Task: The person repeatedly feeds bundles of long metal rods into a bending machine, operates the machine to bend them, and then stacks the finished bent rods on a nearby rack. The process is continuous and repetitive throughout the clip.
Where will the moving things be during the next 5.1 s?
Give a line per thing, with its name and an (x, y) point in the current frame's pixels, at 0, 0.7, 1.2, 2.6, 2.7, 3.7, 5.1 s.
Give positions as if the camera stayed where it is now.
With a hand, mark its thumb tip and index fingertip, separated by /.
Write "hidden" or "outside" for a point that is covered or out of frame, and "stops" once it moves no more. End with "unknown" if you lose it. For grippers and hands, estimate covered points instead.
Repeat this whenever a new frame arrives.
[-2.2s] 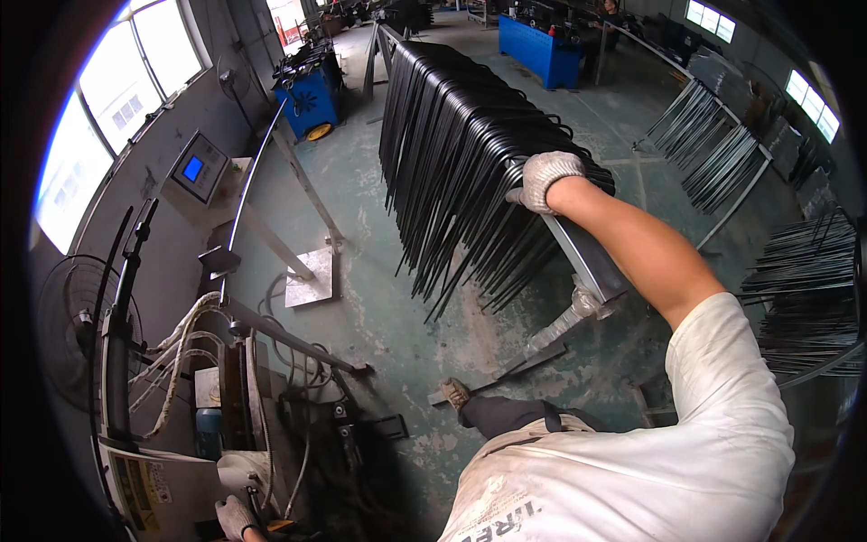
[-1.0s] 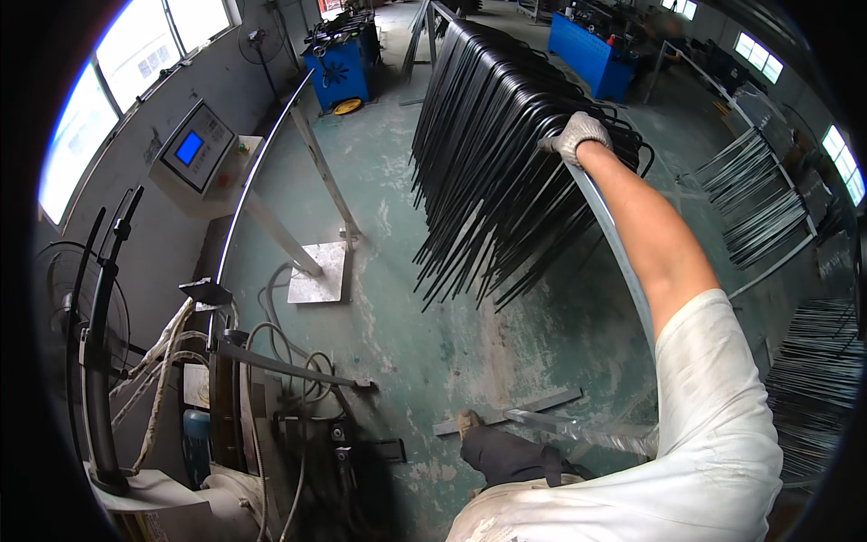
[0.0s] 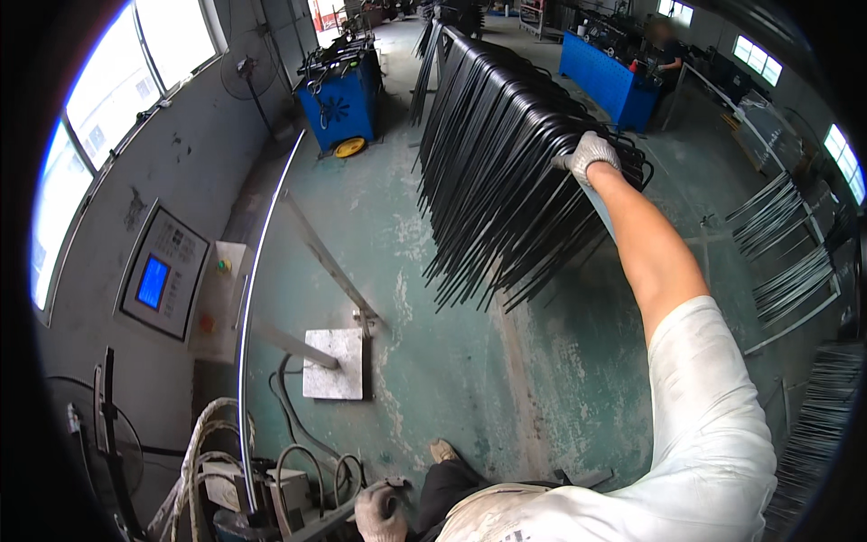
bundle of bent black metal rods: (507, 157) (486, 97) (469, 89) hidden hidden hidden hidden
left hand: (390, 502)/(389, 490) (253, 358)/(245, 357) (257, 356)/(250, 360) (529, 500)/(524, 498) (535, 506)/(531, 505) outside outside
right hand: (556, 163)/(590, 143) (512, 103)/(538, 91) (501, 91)/(523, 82) (399, 440)/(391, 431) (388, 462)/(379, 453) (414, 516)/(406, 508) outside

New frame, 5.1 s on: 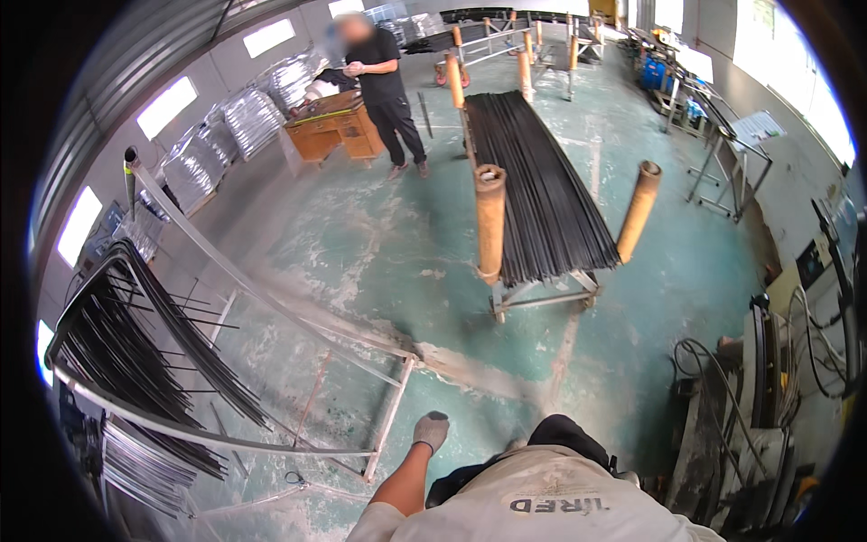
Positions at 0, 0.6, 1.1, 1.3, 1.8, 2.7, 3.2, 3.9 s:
left hand: (445, 420)/(444, 422) (383, 333)/(385, 340) (350, 281)/(352, 283) (334, 252)/(337, 255) (315, 253)/(315, 257) (312, 183)/(314, 186) (305, 197)/(307, 198) (307, 183)/(308, 185)
right hand: (607, 479)/(612, 483) (517, 331)/(527, 332) (466, 283)/(471, 284) (467, 277)/(479, 282) (421, 232)/(434, 236) (398, 206)/(409, 212) (376, 173)/(383, 179) (372, 150)/(379, 155)

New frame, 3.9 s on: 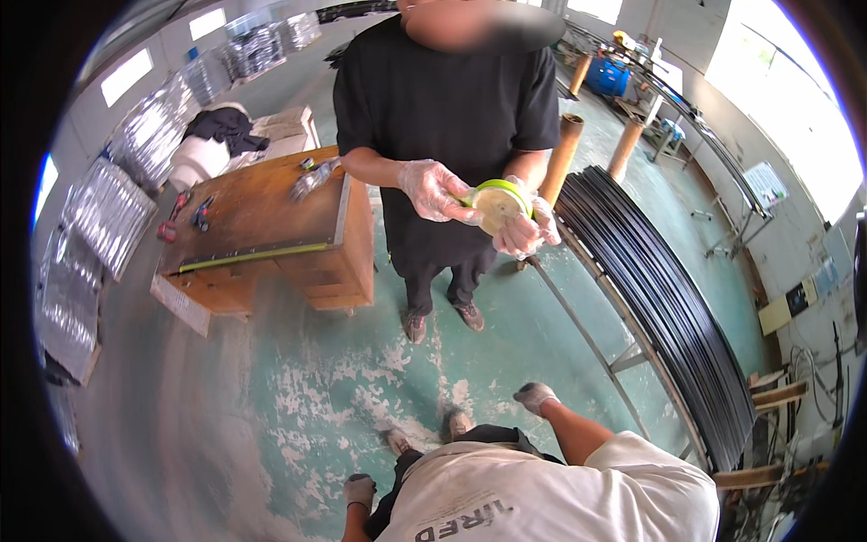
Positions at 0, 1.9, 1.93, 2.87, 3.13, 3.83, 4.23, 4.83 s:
left hand: (370, 484)/(372, 482) (349, 448)/(347, 451) (350, 448)/(348, 451) (349, 442)/(348, 445) (350, 437)/(350, 440) (351, 440)/(351, 443) stops
right hand: (513, 396)/(520, 395) (501, 427)/(506, 429) stops

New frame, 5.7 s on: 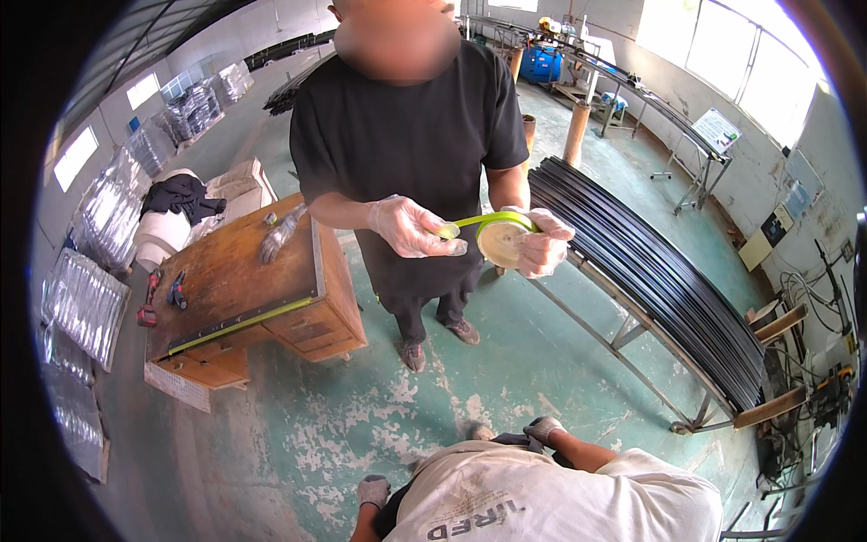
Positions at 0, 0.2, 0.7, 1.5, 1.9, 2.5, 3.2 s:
left hand: (387, 485)/(385, 488) (387, 485)/(385, 488) (385, 487)/(383, 486) (413, 446)/(410, 447) (477, 433)/(473, 432) (663, 440)/(658, 441) (774, 466)/(769, 468)
right hand: (525, 430)/(530, 432) (524, 430)/(529, 431) (523, 431)/(528, 433) (571, 501)/(572, 506) (621, 481)/(617, 483) (727, 502)/(721, 506) (777, 474)/(774, 476)

